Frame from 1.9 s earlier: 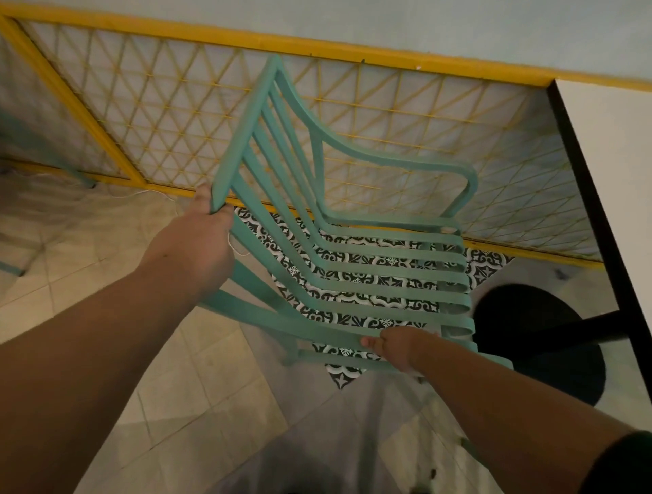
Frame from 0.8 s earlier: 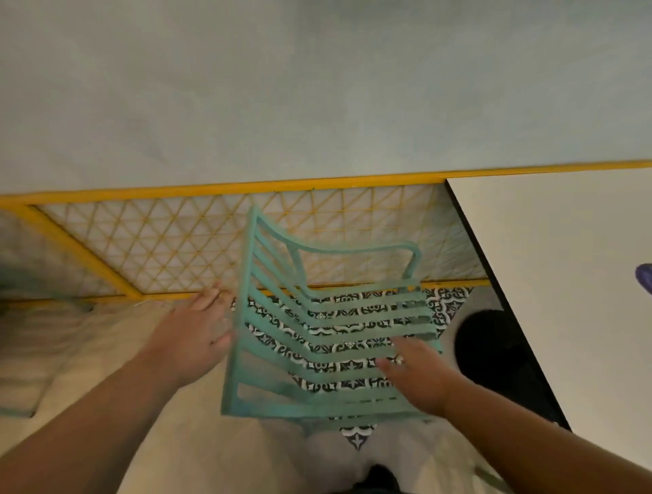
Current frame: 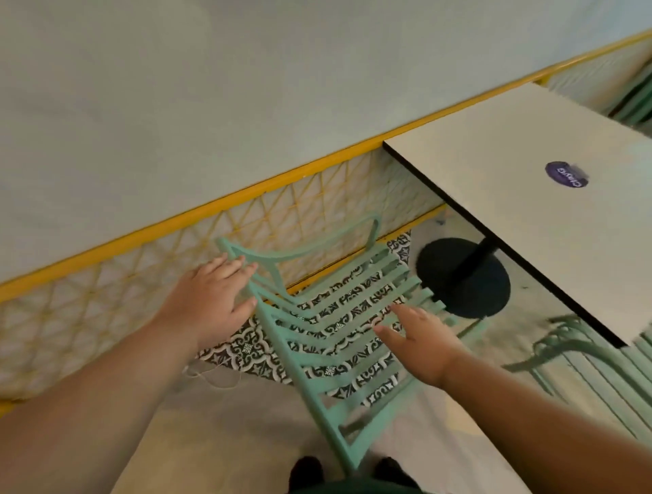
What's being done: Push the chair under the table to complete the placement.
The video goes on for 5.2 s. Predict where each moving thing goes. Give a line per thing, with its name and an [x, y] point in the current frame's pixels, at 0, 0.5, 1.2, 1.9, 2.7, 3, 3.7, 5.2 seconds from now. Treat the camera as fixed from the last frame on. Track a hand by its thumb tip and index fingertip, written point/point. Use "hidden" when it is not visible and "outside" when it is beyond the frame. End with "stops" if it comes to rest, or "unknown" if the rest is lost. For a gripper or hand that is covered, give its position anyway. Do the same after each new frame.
mint green slatted armchair: [326, 331] [326, 331] [326, 331] [335, 315] [361, 287] [371, 277] [385, 263] hidden
left hand: [254, 294]/[253, 260] [284, 269]/[294, 237] [269, 269]/[288, 248] [265, 278]/[247, 283] [295, 244]/[284, 249] [307, 233]/[295, 238] [325, 217]/[312, 223] [526, 453]/[546, 433]
right hand: [373, 323]/[390, 301] [379, 333]/[405, 316] [310, 330]/[342, 337] [293, 342]/[302, 382] [328, 298]/[340, 333] [344, 283]/[353, 317] [364, 262]/[373, 297] outside

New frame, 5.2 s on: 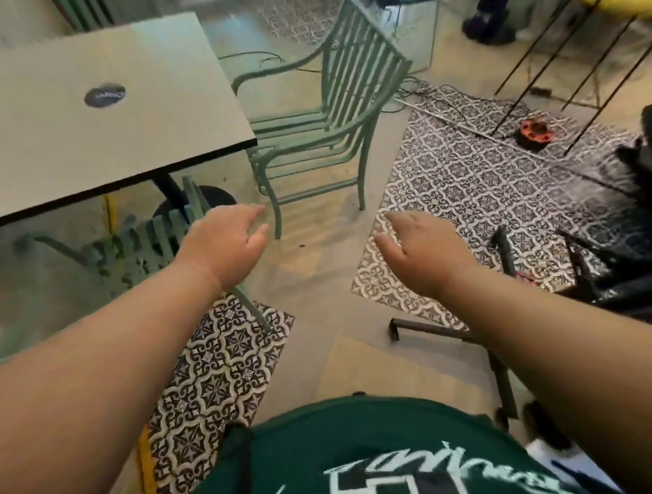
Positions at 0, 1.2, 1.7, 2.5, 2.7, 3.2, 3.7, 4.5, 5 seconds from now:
mint green slatted armchair: [321, 127] [321, 127] [321, 127] [321, 127] [321, 127] [321, 127] [319, 133] [280, 146] [260, 154]
left hand: [264, 225]/[263, 207] [379, 45]/[374, 42] [378, 1]/[367, 1] outside/[363, 2] [372, 5]/[355, 12] [375, 28]/[365, 47] [376, 29]/[386, 59] [336, 40]/[348, 66] [314, 41]/[327, 69]
right hand: [378, 233]/[389, 221] [434, 59]/[439, 66] outside outside outside [355, 2]/[345, 16] [365, 7]/[357, 18] [329, 13]/[323, 25] [308, 13]/[302, 28]

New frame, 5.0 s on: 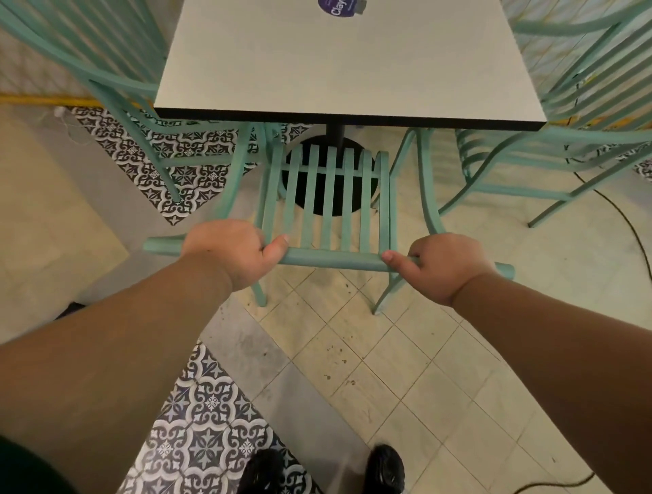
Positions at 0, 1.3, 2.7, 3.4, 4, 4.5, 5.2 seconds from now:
mint green slatted armchair: [326, 219] [325, 215] [530, 134] stops
left hand: [288, 238]/[251, 264] [291, 229]/[271, 234] [429, 125]/[419, 103] outside outside outside outside
right hand: [385, 256]/[420, 275] [393, 224]/[410, 252] [651, 199]/[629, 201] outside outside outside outside

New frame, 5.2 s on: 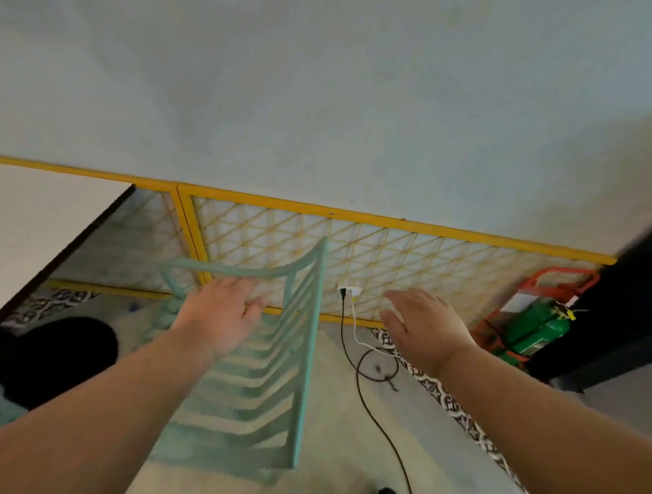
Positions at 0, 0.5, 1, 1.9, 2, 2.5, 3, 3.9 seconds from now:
mint green slatted armchair: [250, 362] [250, 362] [250, 362] [225, 359] [215, 357] [180, 346] [143, 338] [130, 333]
left hand: [261, 296]/[258, 281] [253, 318]/[232, 307] [266, 340]/[231, 343] [283, 339]/[279, 385] [270, 337]/[267, 383] [230, 325]/[228, 372] [186, 310]/[183, 358] [158, 305]/[160, 347]
right hand: [385, 308]/[387, 292] [355, 265]/[349, 256] [314, 265]/[311, 263] [283, 285]/[302, 281] [273, 282]/[291, 279] [240, 273]/[261, 270] [201, 261]/[224, 260] [182, 252]/[204, 253]

